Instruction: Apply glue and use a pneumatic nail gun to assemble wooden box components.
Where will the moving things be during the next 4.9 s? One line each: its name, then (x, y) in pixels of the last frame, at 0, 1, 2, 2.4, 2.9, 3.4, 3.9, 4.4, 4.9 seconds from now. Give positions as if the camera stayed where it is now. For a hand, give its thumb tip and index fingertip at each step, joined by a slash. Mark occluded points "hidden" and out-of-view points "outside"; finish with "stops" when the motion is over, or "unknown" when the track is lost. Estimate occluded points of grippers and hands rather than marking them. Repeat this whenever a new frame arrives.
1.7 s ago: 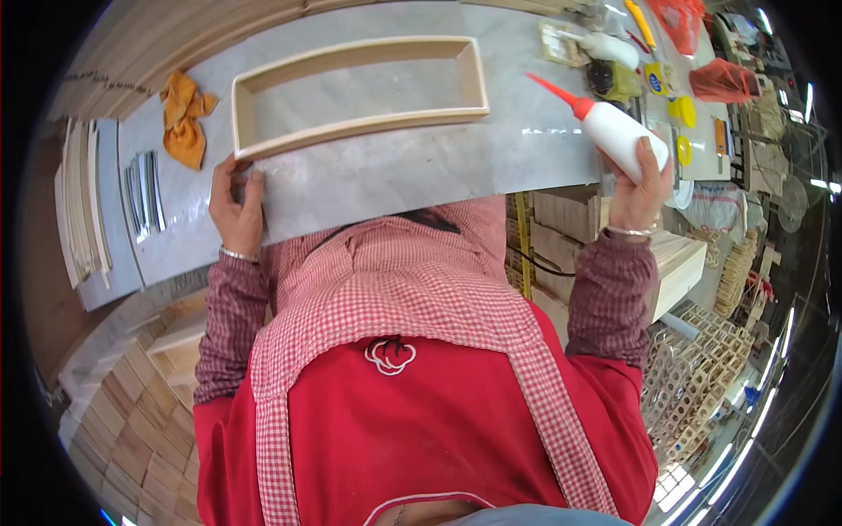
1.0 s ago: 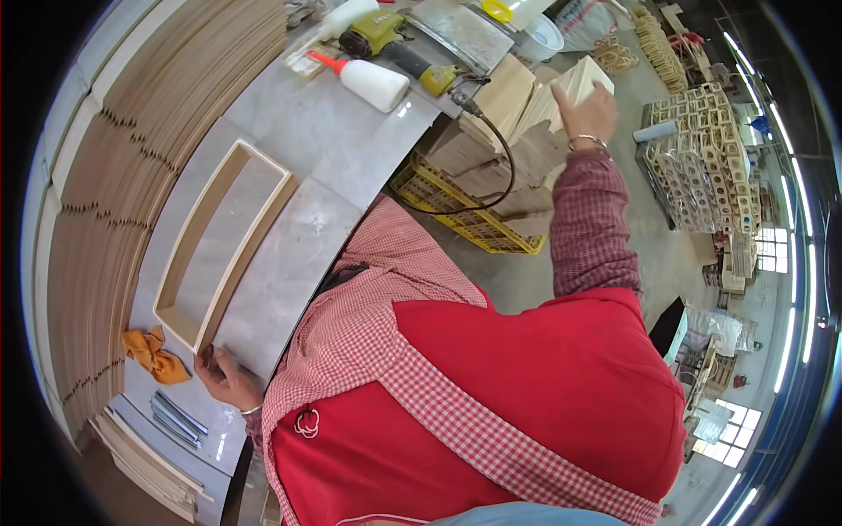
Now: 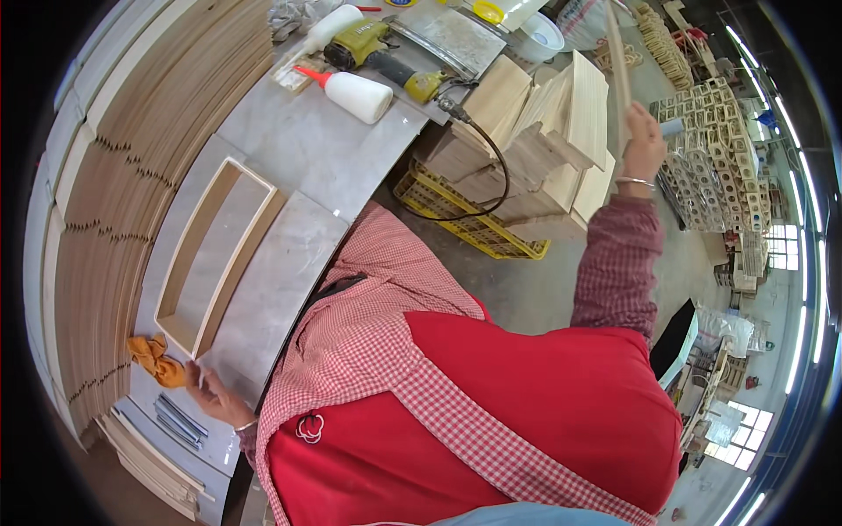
rectangular wooden box frame: (217, 256) (217, 256) (282, 248) (276, 254) (254, 199) (251, 200) (259, 211) (257, 211) (263, 199)
flat wooden base panel: (618, 72) (203, 253) (219, 228) stops
left hand: (206, 366)/(189, 356) (247, 275)/(212, 223) (246, 260)/(225, 205) (248, 259)/(223, 205) (251, 267)/(222, 211) (268, 238)/(232, 181) (266, 241)/(232, 183) (267, 241)/(233, 182) (270, 236)/(235, 180)
right hand: (623, 110)/(626, 104) (312, 183)/(300, 181) (296, 195)/(286, 187) (294, 207)/(284, 190) (271, 196)/(256, 178) (270, 199)/(254, 177) (291, 204)/(271, 191) (298, 209)/(272, 194) (297, 213)/(274, 195)

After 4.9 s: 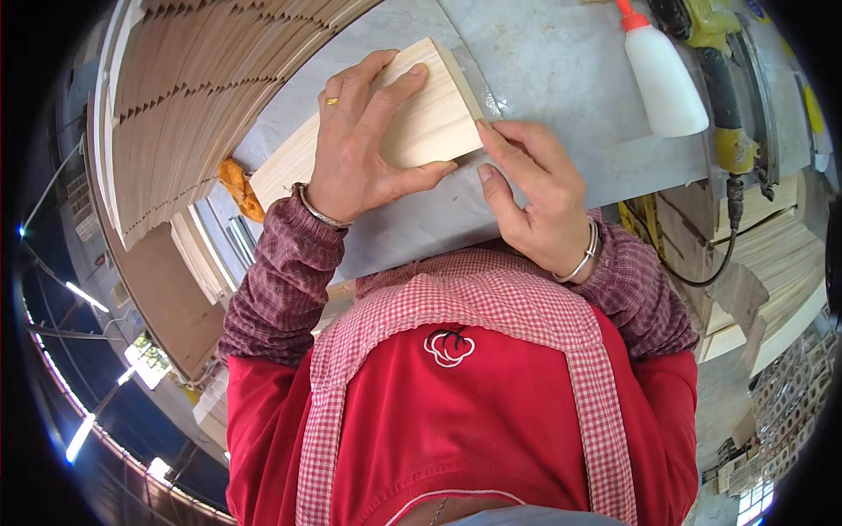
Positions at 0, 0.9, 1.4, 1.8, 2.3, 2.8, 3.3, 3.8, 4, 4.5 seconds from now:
rectangular wooden box frame: (460, 82) hidden hidden hidden hidden hidden hidden hidden hidden (389, 175)
flat wooden base panel: (375, 129) (350, 139) (354, 134) (358, 132) (359, 133) (359, 133) (354, 131) (349, 133) (349, 134) (353, 140)
yellow-green pneumatic nail gun: (716, 76) (750, 101) (584, 91) outside outside (529, 10) (565, 64) (603, 153) (597, 167) (574, 170)
left hand: (444, 167)/(429, 73) (463, 139)/(439, 55) (464, 135)/(444, 53) (470, 132)/(444, 57) (470, 133)/(445, 59) (469, 133)/(442, 60) (468, 131)/(440, 59) (469, 136)/(436, 53) (469, 138)/(439, 54) (350, 177)/(296, 124)
right hand: (494, 172)/(479, 136) (734, 153)/(748, 140) (619, 217)/(628, 185) (530, 55)/(554, 38) (555, 61)/(571, 43) (598, 114)/(591, 58) (614, 146)/(597, 77) (620, 249)/(625, 202) (598, 252)/(607, 216) (588, 255)/(594, 220)

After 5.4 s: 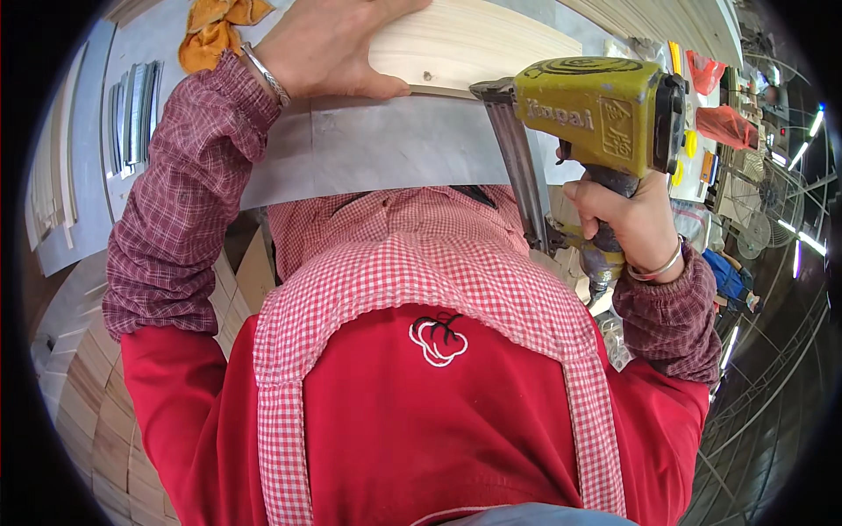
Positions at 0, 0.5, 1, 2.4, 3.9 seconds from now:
rectangular wooden box frame: (441, 93) hidden hidden (379, 152) (379, 136)
flat wooden base panel: (454, 50) (458, 76) (466, 132) (460, 165) (423, 108)
yellow-green pneumatic nail gun: (589, 131) (598, 124) (602, 109) (572, 83) (557, 127)
left hand: (410, 87)/(418, 6) (409, 112)/(440, 32) (405, 155)/(446, 85) (456, 212)/(459, 202) (450, 232)/(456, 211)
right hand: (577, 192)/(574, 162) (576, 188)/(574, 172) (585, 177)/(581, 154) (556, 188)/(551, 148) (555, 221)/(533, 179)

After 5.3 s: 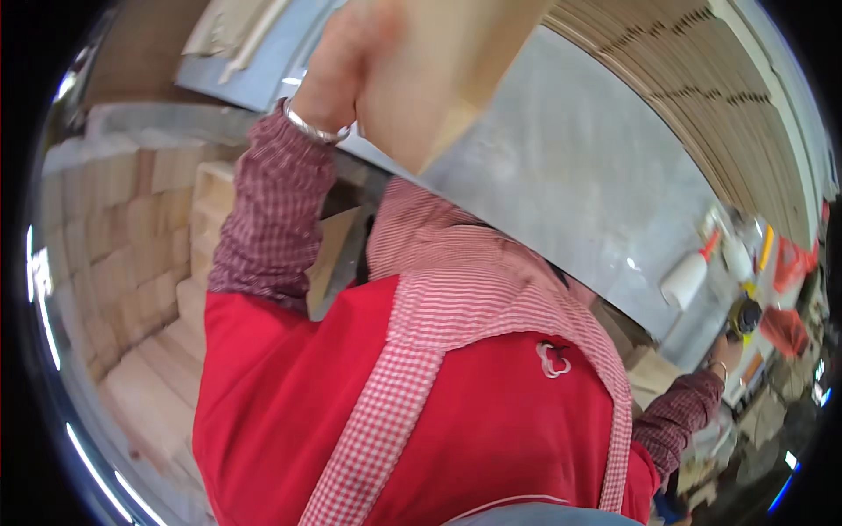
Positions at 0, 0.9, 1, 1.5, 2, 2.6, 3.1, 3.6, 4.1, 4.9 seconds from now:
rectangular wooden box frame: (467, 72) (350, 35) (342, 45) (225, 190) (229, 268) hidden hidden hidden hidden hidden
flat wooden base panel: (414, 85) (352, 43) (343, 52) (230, 193) (232, 269) hidden hidden hidden hidden hidden
long grooved wooden strip: hidden hidden hidden hidden hidden hidden hidden hidden (693, 32) (601, 152)
left hand: (366, 24)/(434, 1) (281, 77)/(338, 41) (282, 91)/(336, 54) (299, 245)/(295, 246) (272, 292)/(268, 294) (225, 124)/(197, 86) unknown
right hand: (710, 339)/(718, 343) (553, 149)/(566, 78) (443, 144)/(451, 64) (317, 198)/(292, 153) (439, 193)/(425, 157) (543, 229)/(543, 194) (748, 270)/(752, 240) unknown

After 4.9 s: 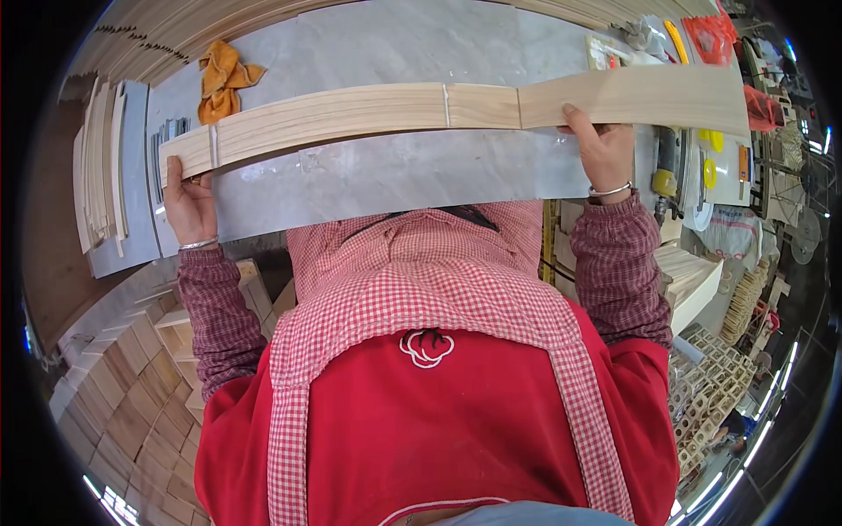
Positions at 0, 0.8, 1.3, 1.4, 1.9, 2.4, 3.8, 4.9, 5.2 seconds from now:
long grooved wooden strip: (428, 107) (419, 106) (395, 114) (390, 113) (371, 116) (355, 107) stops
left hand: (172, 163)/(181, 151) (229, 140)/(220, 131) (296, 140)/(270, 95) (291, 147)/(265, 92) (305, 153)/(281, 84) (310, 150)/(284, 79) (309, 146)/(286, 79) (297, 106)/(295, 97) (293, 105)/(290, 105)
right hand: (573, 114)/(575, 101) (625, 108)/(626, 92) (505, 80)/(477, 43) (485, 79)/(457, 46) (444, 80)/(414, 39) (435, 128)/(388, 90) (440, 124)/(392, 90) (437, 116)/(389, 80) (437, 118)/(395, 73)

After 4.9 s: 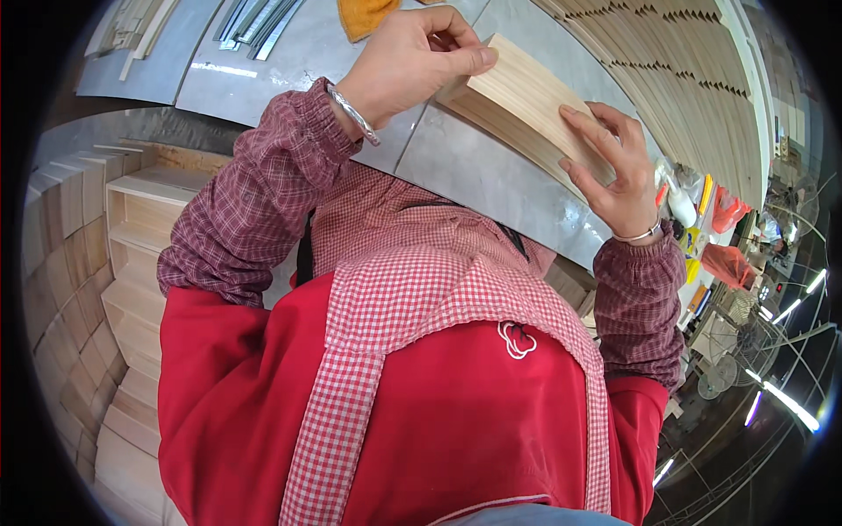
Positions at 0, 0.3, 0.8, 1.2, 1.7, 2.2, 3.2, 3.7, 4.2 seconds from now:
yellow-green pneumatic nail gun: (675, 246) (675, 246) (675, 246) (670, 249) (706, 268) (620, 45) (549, 43) (494, 59) (507, 67)
long grooved wooden strip: (526, 112) (527, 112) (556, 130) (558, 133) (554, 122) (530, 109) (522, 114) (506, 116) (504, 119)
right hand: (571, 164)/(568, 115) (575, 167)/(580, 116) (657, 285)/(668, 282) (652, 273)/(665, 272) (698, 295)/(699, 288) (662, 200)/(663, 154) (649, 228)/(657, 216) (614, 232)/(628, 233) (611, 233)/(626, 232)

